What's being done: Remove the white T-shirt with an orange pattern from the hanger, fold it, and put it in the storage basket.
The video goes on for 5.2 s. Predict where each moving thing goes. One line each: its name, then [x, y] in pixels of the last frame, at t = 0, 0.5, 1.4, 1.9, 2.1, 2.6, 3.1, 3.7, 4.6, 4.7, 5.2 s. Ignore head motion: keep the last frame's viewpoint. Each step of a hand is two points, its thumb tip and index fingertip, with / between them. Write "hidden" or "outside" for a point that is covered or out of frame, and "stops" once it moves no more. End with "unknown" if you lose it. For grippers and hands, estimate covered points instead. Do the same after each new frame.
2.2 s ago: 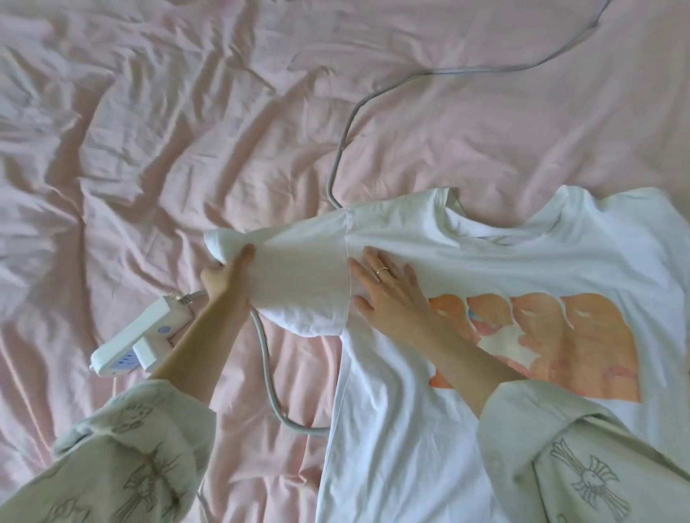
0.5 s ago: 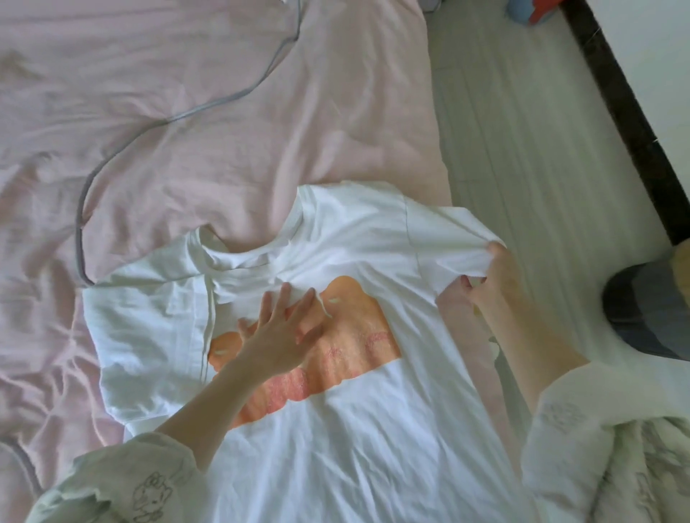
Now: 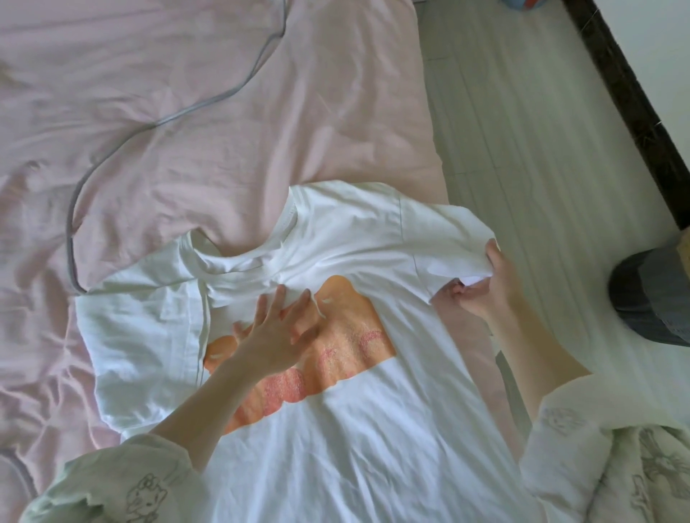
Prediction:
white T-shirt with orange print: [318, 394] [324, 389] [304, 419] [318, 464] [313, 481] [317, 510] outside [255, 383] [283, 325] [283, 326] [299, 313]
left hand: [320, 325]/[309, 288] [319, 327]/[308, 288] [271, 392]/[281, 356] outside outside outside outside outside [148, 433]/[147, 448] [141, 438]/[147, 438] [286, 316]/[289, 260]
right hand: [479, 239]/[463, 248] [489, 254]/[479, 287] [337, 340]/[335, 313] outside outside outside outside [406, 193]/[388, 213] [269, 419]/[271, 387] [266, 411]/[263, 381] [355, 264]/[313, 287]

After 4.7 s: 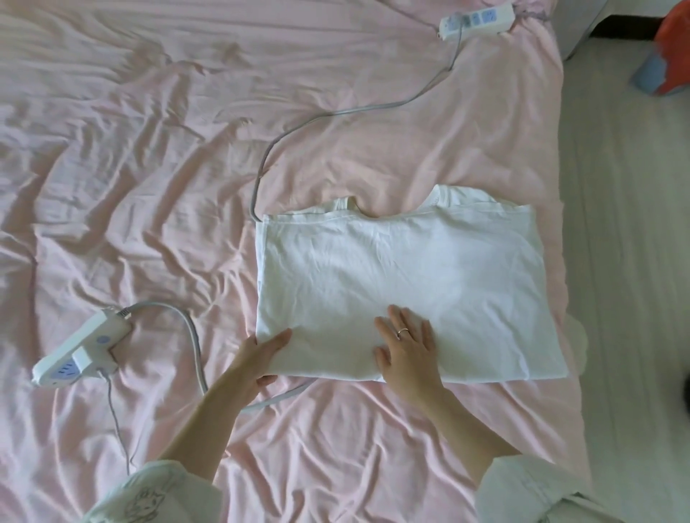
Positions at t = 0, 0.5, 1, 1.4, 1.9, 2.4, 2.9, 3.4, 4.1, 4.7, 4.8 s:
white T-shirt with orange print: [404, 291] [475, 265] [485, 288] [482, 287] [522, 324] [476, 278] [518, 358] outside outside outside outside
left hand: [291, 333]/[286, 337] [476, 259]/[484, 223] [428, 314]/[409, 304] [437, 332]/[434, 335] [438, 331]/[452, 348] [415, 280]/[407, 290] [458, 335]/[458, 337] outside outside outside outside
right hand: [381, 348]/[377, 328] [511, 248]/[468, 257] [543, 319]/[540, 314] [536, 330]/[533, 343] [596, 372]/[599, 379] [549, 280]/[538, 296] [592, 395]/[592, 396] outside unknown

